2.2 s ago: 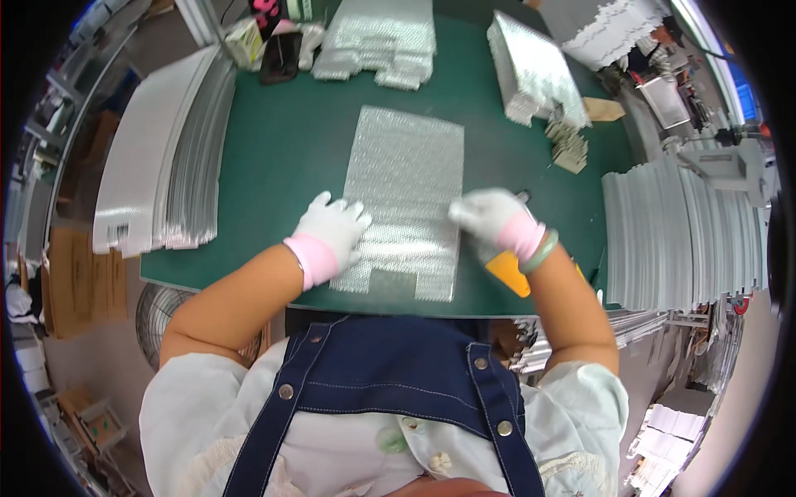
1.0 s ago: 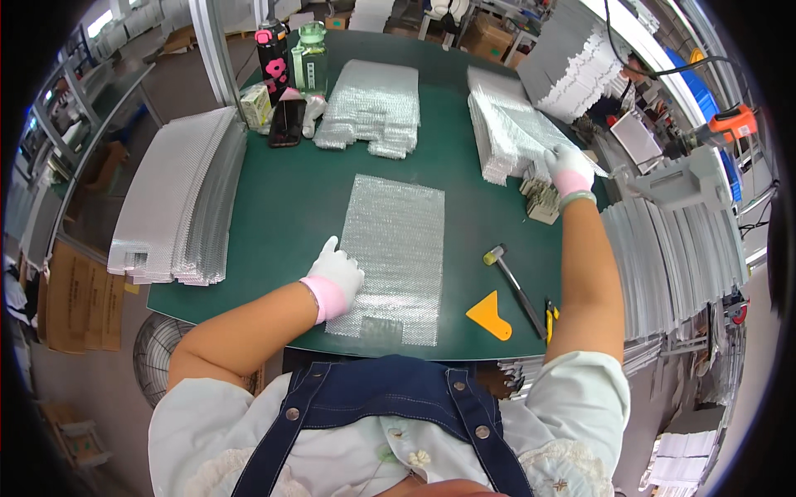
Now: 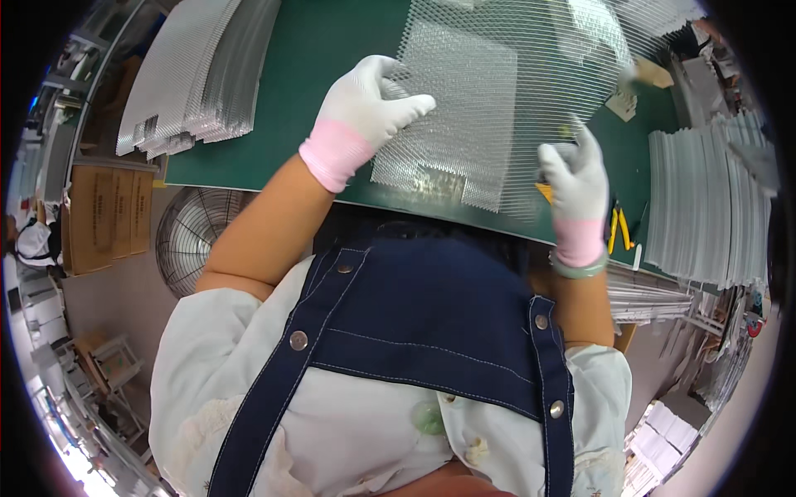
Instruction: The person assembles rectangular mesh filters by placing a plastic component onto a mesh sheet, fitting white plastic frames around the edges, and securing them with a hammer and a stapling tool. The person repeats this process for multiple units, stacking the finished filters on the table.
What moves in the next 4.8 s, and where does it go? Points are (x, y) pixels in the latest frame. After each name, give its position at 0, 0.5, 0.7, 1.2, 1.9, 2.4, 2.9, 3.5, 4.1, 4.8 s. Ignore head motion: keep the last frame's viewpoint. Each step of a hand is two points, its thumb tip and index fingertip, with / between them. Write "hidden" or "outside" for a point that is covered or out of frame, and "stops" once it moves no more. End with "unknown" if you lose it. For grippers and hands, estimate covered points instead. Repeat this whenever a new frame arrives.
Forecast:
notched layered metal mesh panel: (450, 114) (453, 116) (455, 112) (454, 111) (455, 111) (459, 106) (458, 108) (460, 115) (449, 142) (442, 146)
thin metal mesh sheet: (510, 87) (453, 115) (455, 111) (454, 109) (454, 110) (465, 101) (474, 100) (479, 110) (447, 155) (437, 159)
gray-green plastic latch: hidden hidden hidden hidden hidden hidden (613, 107) (606, 110) (465, 260) (440, 232)
left hand: (432, 106)/(407, 77) (413, 135)/(379, 111) (413, 138)/(382, 119) (415, 138)/(384, 124) (421, 159)/(386, 130) (415, 193)/(412, 183) (408, 204)/(409, 190) (418, 206)/(409, 203) (405, 214)/(410, 224) (403, 210)/(410, 212)
right hand: (543, 146)/(569, 123) (481, 148)/(523, 131) (480, 152)/(521, 133) (481, 151)/(520, 133) (477, 167)/(514, 144) (452, 219)/(473, 193) (620, 121)/(625, 101) (594, 114)/(611, 123) (482, 260)/(471, 252) (453, 237)/(443, 228)

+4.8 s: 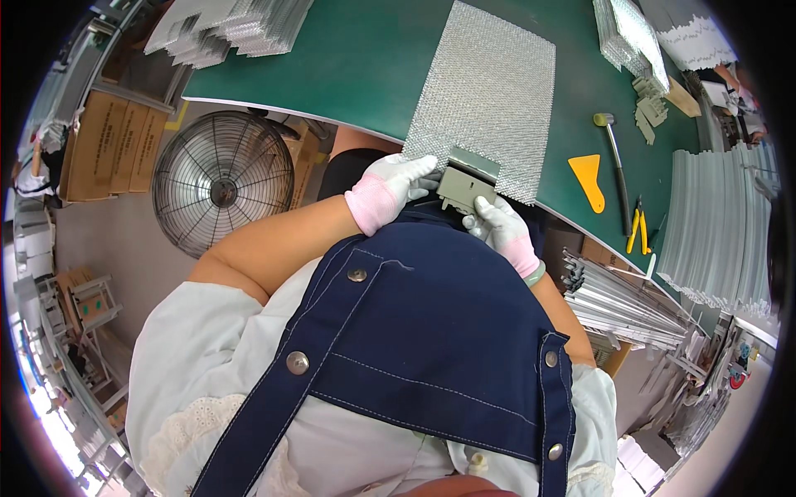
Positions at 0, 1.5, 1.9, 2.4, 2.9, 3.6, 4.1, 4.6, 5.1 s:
notched layered metal mesh panel: (485, 99) (486, 98) (485, 100) (484, 99) (486, 97) (503, 102) (507, 100) (507, 110) (505, 112)
thin metal mesh sheet: (485, 99) (486, 98) (485, 100) (484, 99) (486, 97) (503, 102) (507, 100) (507, 110) (505, 112)
gray-green plastic latch: (465, 191) (464, 194) (466, 195) (462, 184) (465, 182) (484, 175) (483, 175) (490, 194) (487, 198)
left hand: (433, 158)/(438, 164) (431, 156)/(439, 164) (430, 157)/(437, 166) (445, 181)/(443, 187) (446, 176)/(447, 186) (481, 151)/(507, 116) (491, 154)/(506, 117) (493, 165)/(507, 134) (493, 165)/(506, 135)
right hand: (479, 199)/(469, 189) (476, 200)/(467, 194) (479, 201)/(468, 195) (483, 190)/(467, 189) (508, 185)/(492, 186) (481, 172)/(458, 186) (483, 169)/(455, 183) (490, 192)/(474, 196) (485, 194)/(464, 197)

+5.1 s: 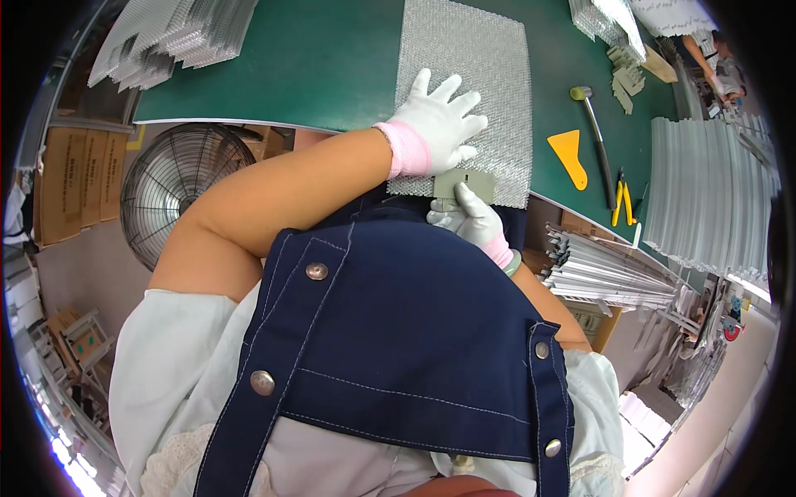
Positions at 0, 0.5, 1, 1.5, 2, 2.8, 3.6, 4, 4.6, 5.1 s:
notched layered metal mesh panel: (475, 92) (478, 93) (469, 84) (491, 71) (508, 75) (499, 76) stops
thin metal mesh sheet: (475, 92) (478, 93) (469, 84) (491, 71) (508, 75) (499, 76) stops
gray-green plastic latch: (464, 184) (465, 182) (470, 174) (485, 142) (468, 145) stops
white folding frame strip: hidden hidden hidden hidden (630, 281) (513, 217) (436, 247) (455, 202) (434, 229) (429, 233)
left hand: (468, 151)/(479, 118) (470, 153)/(479, 120) (439, 195)/(485, 149) (467, 179)/(493, 126) (466, 199)/(496, 165) (365, 32)/(404, 73) (427, 64)/(422, 82) (407, 88)/(386, 76) (384, 154)/(368, 163) (381, 163)/(380, 173)
right hand: (462, 183)/(440, 187) (462, 182)/(443, 182) (519, 225)/(511, 220) (579, 262)/(577, 258) (578, 259)/(581, 260) (610, 289)/(593, 241) (535, 186)/(564, 150) (528, 138)/(536, 131) (509, 191)/(518, 184) (506, 193)/(500, 194)

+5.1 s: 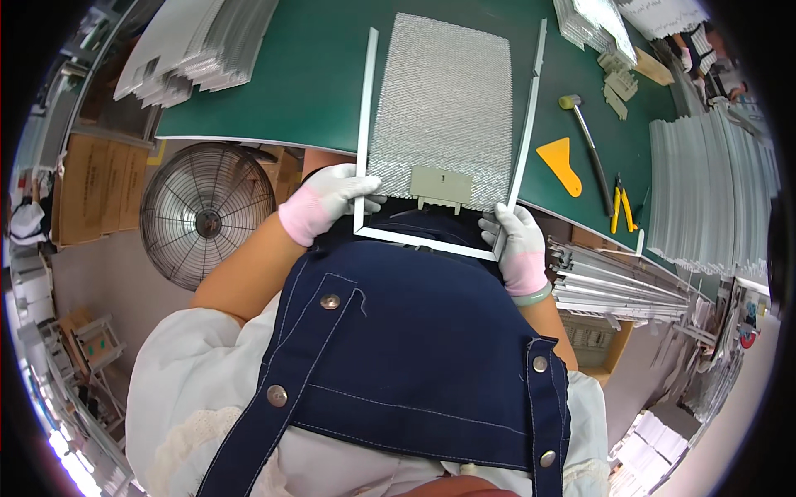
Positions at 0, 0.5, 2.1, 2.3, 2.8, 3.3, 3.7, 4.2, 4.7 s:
notched layered metal mesh panel: (445, 107) (453, 117) (454, 131) (449, 132) (444, 132) stops
thin metal mesh sheet: (445, 107) (453, 117) (454, 131) (449, 132) (444, 132) stops
white folding frame strip: (425, 244) (426, 242) (434, 223) (428, 223) (430, 221) (428, 218) stops
left hand: (378, 177)/(379, 187) (377, 183)/(381, 187) (398, 159)/(409, 157) (401, 166)/(407, 164) (391, 172)/(400, 162) (389, 172)/(396, 162) (386, 168)/(395, 158) (384, 166)/(394, 155) (392, 167)/(401, 156)
right hand: (500, 205)/(495, 206) (490, 217)/(485, 211) (504, 198)/(495, 190) (497, 196)/(490, 188) (496, 197)/(489, 188) (488, 199)/(480, 201) (493, 204)/(484, 207) (495, 198)/(480, 199) (489, 195)/(479, 190)

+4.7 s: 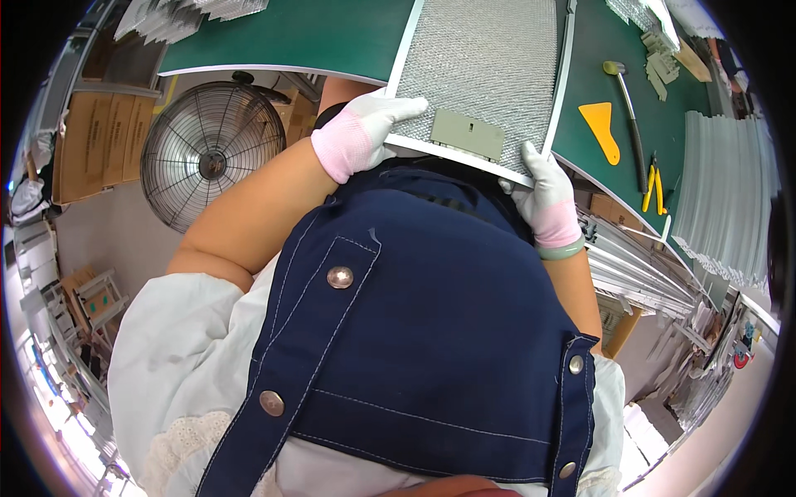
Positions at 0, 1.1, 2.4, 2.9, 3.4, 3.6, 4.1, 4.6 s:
notched layered metal mesh panel: (479, 67) (477, 75) (548, 67) (515, 157) (490, 157) (489, 149) (487, 150) (500, 146)
thin metal mesh sheet: (479, 67) (477, 75) (548, 67) (515, 157) (490, 157) (489, 149) (487, 150) (500, 146)
gray-green plastic latch: (468, 134) (460, 148) (614, 232) (612, 256) (610, 236) (612, 242) (614, 235) (635, 246)
white folding frame strip: (459, 158) (446, 173) (621, 254) (629, 271) (625, 255) (630, 258) (627, 255) (641, 268)
left hand: (419, 101)/(429, 93) (411, 100)/(413, 104) (468, 122)/(469, 128) (593, 111)/(589, 64) (584, 121)/(561, 79) (583, 123)/(554, 85) (552, 90)/(514, 37) (548, 58)/(512, 25)
right hand: (524, 144)/(512, 139) (533, 148)/(521, 137) (663, 153)/(641, 112) (620, 153)/(617, 137) (625, 134)/(636, 145) (629, 138)/(625, 144) (620, 128)/(639, 147) (603, 97)/(624, 114)

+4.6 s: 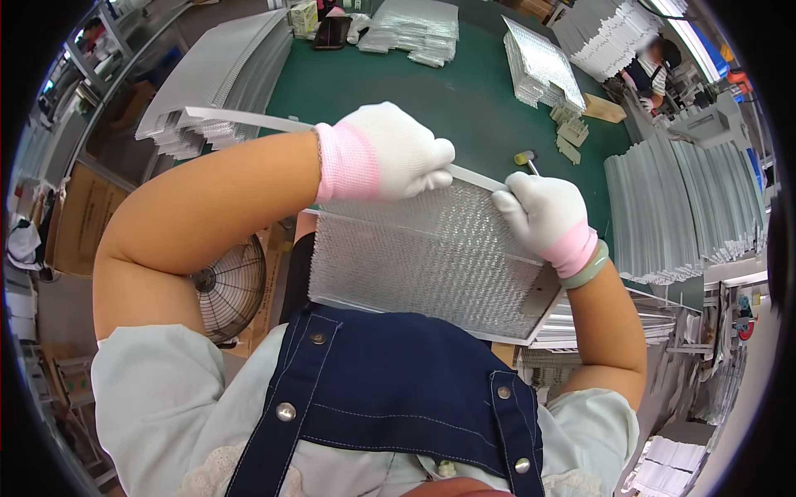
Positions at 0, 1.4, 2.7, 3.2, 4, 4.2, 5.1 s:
notched layered metal mesh panel: (423, 255) (411, 259) (438, 248) (435, 246) (425, 253) (421, 258) (405, 250)
thin metal mesh sheet: (423, 255) (411, 259) (438, 248) (435, 246) (425, 253) (421, 258) (405, 250)
gray-green plastic latch: (540, 293) (528, 300) (534, 280) (524, 271) hidden hidden (519, 261)
white folding frame strip: (550, 307) (536, 313) (551, 281) (539, 275) (534, 258) (532, 266) (533, 255)
orange plastic scraper: (517, 199) (517, 199) (517, 199) (517, 199) (469, 214) (469, 221) (419, 197)
left hand: (444, 185)/(420, 167) (410, 186)/(393, 177) (412, 174)/(393, 165) (417, 178)/(399, 174) (418, 187)/(408, 181) (418, 190)/(407, 185) (422, 180)/(411, 183)
right hand: (491, 198)/(513, 202) (447, 193)/(453, 199) (556, 193)/(558, 200) (527, 227)/(536, 220) (468, 242)/(469, 220) (468, 254)/(470, 236) (415, 224)/(419, 214)

